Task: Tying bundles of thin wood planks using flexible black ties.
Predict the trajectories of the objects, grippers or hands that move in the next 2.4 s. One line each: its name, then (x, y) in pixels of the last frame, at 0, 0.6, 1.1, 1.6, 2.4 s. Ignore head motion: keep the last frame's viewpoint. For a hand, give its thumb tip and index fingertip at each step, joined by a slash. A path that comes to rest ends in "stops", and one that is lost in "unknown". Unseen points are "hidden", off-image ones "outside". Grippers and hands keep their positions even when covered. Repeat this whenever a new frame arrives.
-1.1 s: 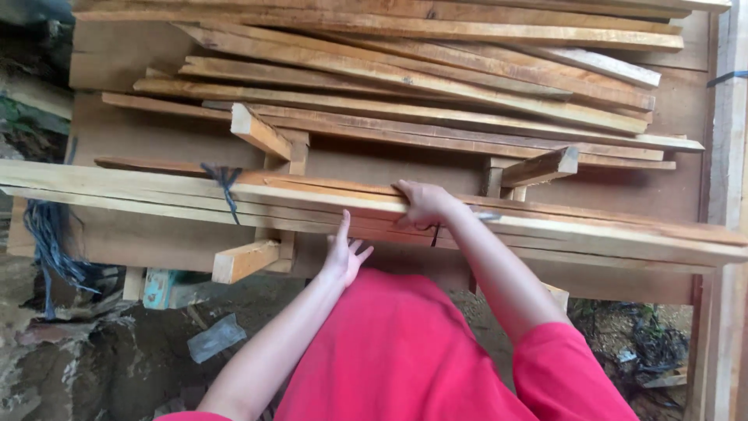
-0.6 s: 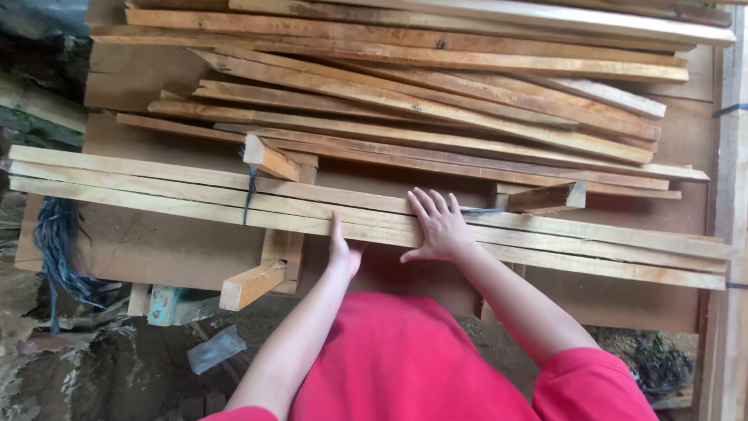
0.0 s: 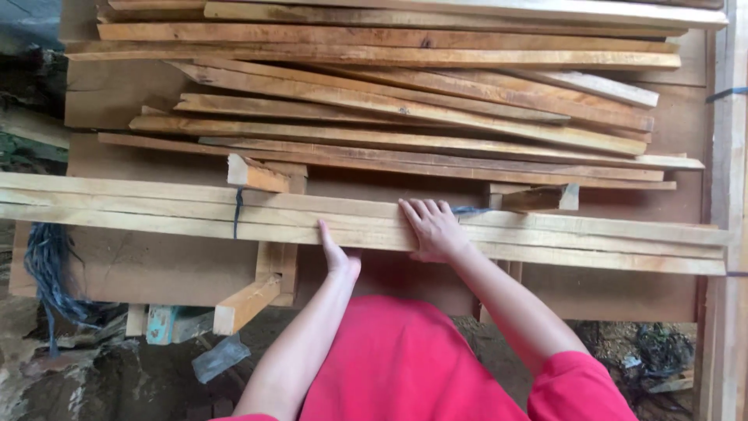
tied bundle of thin wood planks: (351, 223) (353, 224) (353, 226) (357, 227) (473, 329)
left hand: (315, 218)/(326, 220) (316, 216)/(329, 221) (317, 225)/(329, 228) (320, 222)/(330, 227) (441, 377)/(463, 296)
right hand: (415, 258)/(403, 202) (406, 235)/(413, 196) (417, 228)/(426, 212) (421, 228)/(427, 219) (652, 414)/(657, 321)

